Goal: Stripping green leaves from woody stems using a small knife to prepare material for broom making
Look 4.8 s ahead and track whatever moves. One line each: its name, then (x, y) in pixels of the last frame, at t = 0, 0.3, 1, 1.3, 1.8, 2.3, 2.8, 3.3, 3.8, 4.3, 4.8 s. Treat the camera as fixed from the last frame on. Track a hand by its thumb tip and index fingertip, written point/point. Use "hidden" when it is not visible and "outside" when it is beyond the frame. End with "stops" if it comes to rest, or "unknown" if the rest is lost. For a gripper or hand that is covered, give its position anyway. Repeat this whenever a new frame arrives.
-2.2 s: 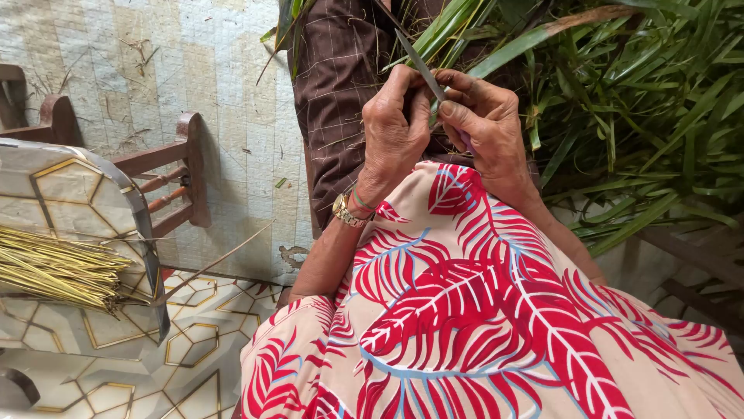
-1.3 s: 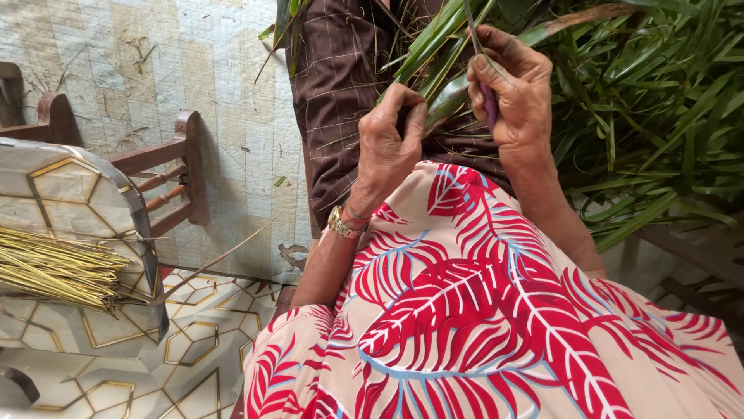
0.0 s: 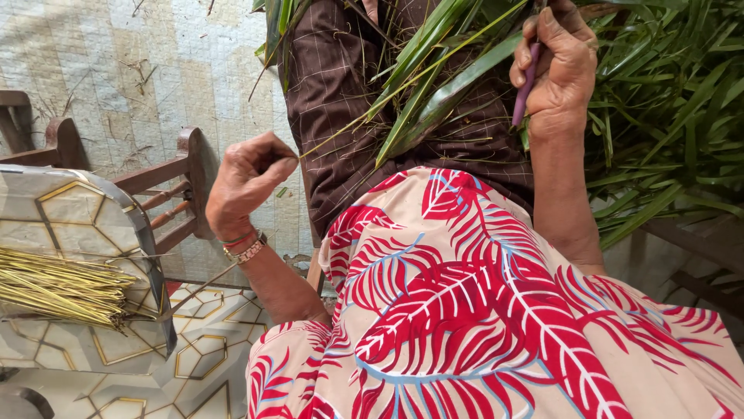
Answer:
small knife with purple handle: (536, 49) (561, 41) (468, 85) (413, 106) (445, 80) (432, 103) (446, 94) (466, 72) (505, 56) (517, 51) (540, 47)
thin yellow-green leaf midrib: (413, 79) (403, 81) (381, 47) (440, 45) (441, 64) (444, 50) (435, 67) (440, 67) (440, 76) (425, 83) (404, 85)
left hand: (294, 163)/(293, 166) (260, 168)/(258, 172) (342, 106)/(341, 104) (402, 96)/(400, 98) (403, 107)/(398, 114) (403, 105)/(400, 111) (399, 120)/(393, 126) (395, 133)/(388, 139) (367, 145)/(359, 151) (334, 155)/(326, 160) (280, 164)/(274, 167)
right hand: (543, 12)/(546, 4) (574, 1)/(576, 6) (460, 86)/(463, 55) (408, 109)/(399, 84) (439, 82)/(435, 55) (428, 108)/(422, 81) (442, 89)/(429, 58) (463, 66)/(457, 33) (511, 32)/(513, 9) (525, 24)/(528, 19) (552, 17)/(553, 18)

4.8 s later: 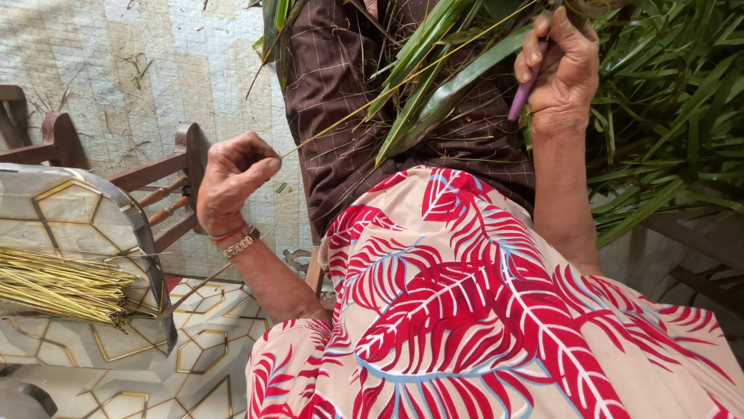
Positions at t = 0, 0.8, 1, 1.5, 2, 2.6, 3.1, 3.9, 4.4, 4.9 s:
small knife with purple handle: (544, 42) (462, 96) (450, 105) (482, 78) (465, 79) (483, 68) (467, 74) (458, 99) (509, 73) (606, 29)
thin yellow-green leaf midrib: (405, 81) (285, 51) (353, 62) (347, 83) (326, 123) (389, 107) (392, 121) (419, 110) (424, 128) (407, 138)
left hand: (278, 162)/(272, 165) (333, 71)/(320, 75) (374, 70)/(368, 69) (364, 81)/(361, 79) (422, 108)/(419, 98) (409, 102)/(411, 115) (420, 103)/(414, 112) (423, 111)/(419, 118) (413, 132)/(415, 144) (390, 146)/(388, 156)
right hand: (557, 10)/(557, 11) (446, 100)/(436, 67) (433, 106)/(425, 72) (482, 62)/(469, 35) (462, 75)/(449, 55) (475, 70)/(470, 47) (459, 80)/(457, 63) (446, 103)/(448, 84) (502, 56)/(499, 47) outside

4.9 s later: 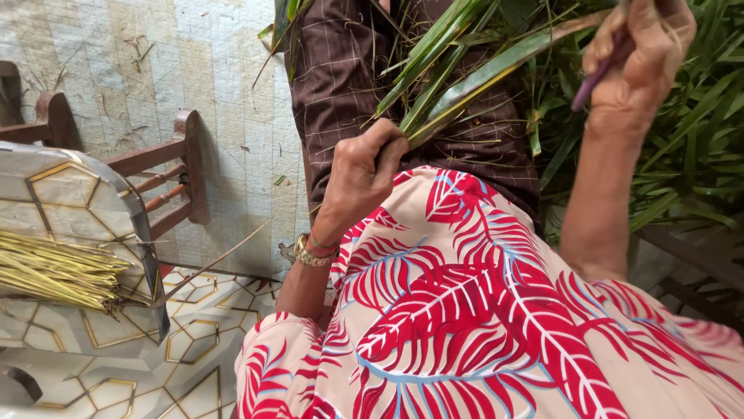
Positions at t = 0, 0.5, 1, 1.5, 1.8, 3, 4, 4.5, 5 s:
small knife with purple handle: (624, 35) (490, 91) (543, 61) (462, 117) (462, 110) (474, 101) (542, 72) (525, 83) (476, 112)
thin yellow-green leaf midrib: (418, 135) (444, 112) (441, 124) (446, 104) (444, 109) (445, 113) (443, 122) (464, 111) (458, 99)
left hand: (402, 143)/(398, 153) (434, 125)/(424, 134) (424, 135)/(422, 132) (445, 96)/(454, 107) (439, 106)/(445, 114) (435, 121)/(429, 127) (431, 126)/(437, 130) (460, 113)/(456, 123) (458, 103)/(456, 102)
right hand: outside (488, 96)/(481, 79) (549, 33)/(541, 25) (453, 124)/(455, 93) (458, 116)/(455, 86) (469, 107)/(458, 85) (541, 51)/(539, 29) (522, 70)/(516, 44) (469, 121)/(469, 82)

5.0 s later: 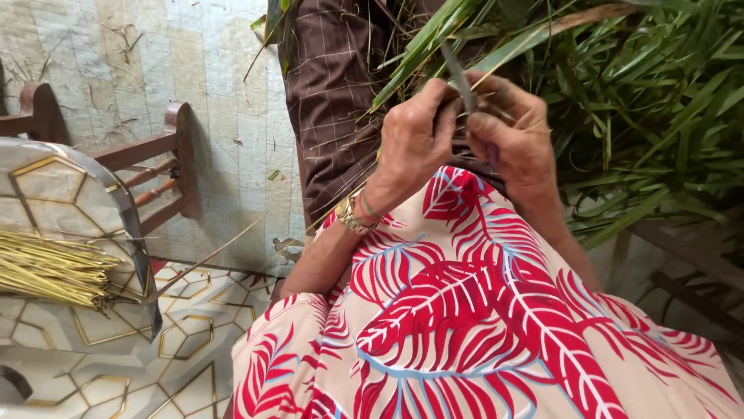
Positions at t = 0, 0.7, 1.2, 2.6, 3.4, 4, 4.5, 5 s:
small knife with purple handle: (473, 111) (574, 67) (554, 93) (541, 65) (540, 57) (527, 74) (519, 72) (517, 78)
thin yellow-green leaf midrib: (456, 98) (446, 115) (456, 126) (32, 247) (31, 254) hidden hidden hidden
thin dry brown stick: (208, 257) (208, 257) (208, 257) (208, 257) (208, 257) (208, 257) (203, 264) (259, 121)
left hand: (455, 101)/(454, 101) (433, 127)/(432, 133) (447, 131)/(445, 134) (32, 249)/(33, 232) (39, 263)/(39, 253) (180, 177)/(180, 171) (203, 265)/(208, 275) (255, 156)/(251, 161)
right hand: (467, 119)/(467, 80) (585, 37)/(583, 20) (571, 51)/(568, 39) (537, 55)/(535, 48) (531, 43)/(526, 37) (519, 55)/(515, 49) (514, 55)/(510, 51) (511, 64)/(506, 57)

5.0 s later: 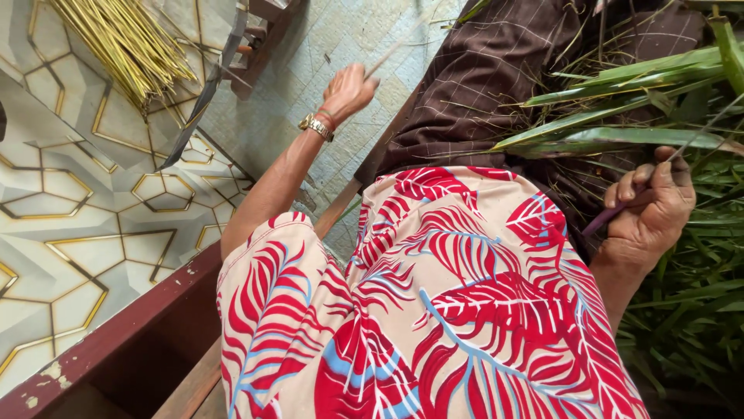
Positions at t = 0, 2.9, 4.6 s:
small knife with purple handle: (658, 175) hidden outside
left hand: (366, 85)/(362, 86) (686, 129)/(680, 127) (657, 101)/(652, 99)

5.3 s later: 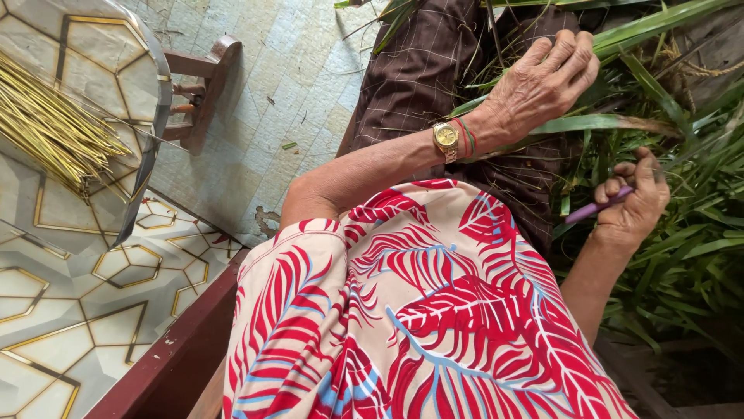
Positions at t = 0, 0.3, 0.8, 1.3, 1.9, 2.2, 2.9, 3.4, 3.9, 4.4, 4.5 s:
small knife with purple handle: (643, 180) (628, 184) (622, 177) (567, 163) (567, 159) (565, 158) (565, 157) (567, 159) (554, 167) (511, 163) (503, 161)
long green palm leaflet: hidden hidden hidden hidden hidden hidden outside outside outside (511, 21) (509, 25)
left hand: (573, 64)/(588, 49) (558, 67)/(566, 50) (549, 74)/(554, 68) (534, 76)/(542, 83) (441, 2)/outside (464, 9)/(466, 14) outside outside (437, 42)/(439, 41) (457, 96)/(457, 93) (459, 98)/(458, 96)
right hand: (648, 155)/(638, 151) (629, 160)/(622, 155) (618, 155)/(610, 147) (562, 145)/(558, 139) (562, 143)/(555, 140) (561, 144)/(555, 142) (559, 144)/(555, 146) (559, 146)/(558, 147) (542, 165)/(542, 154) (500, 163)/(504, 146) (494, 163)/(496, 148)

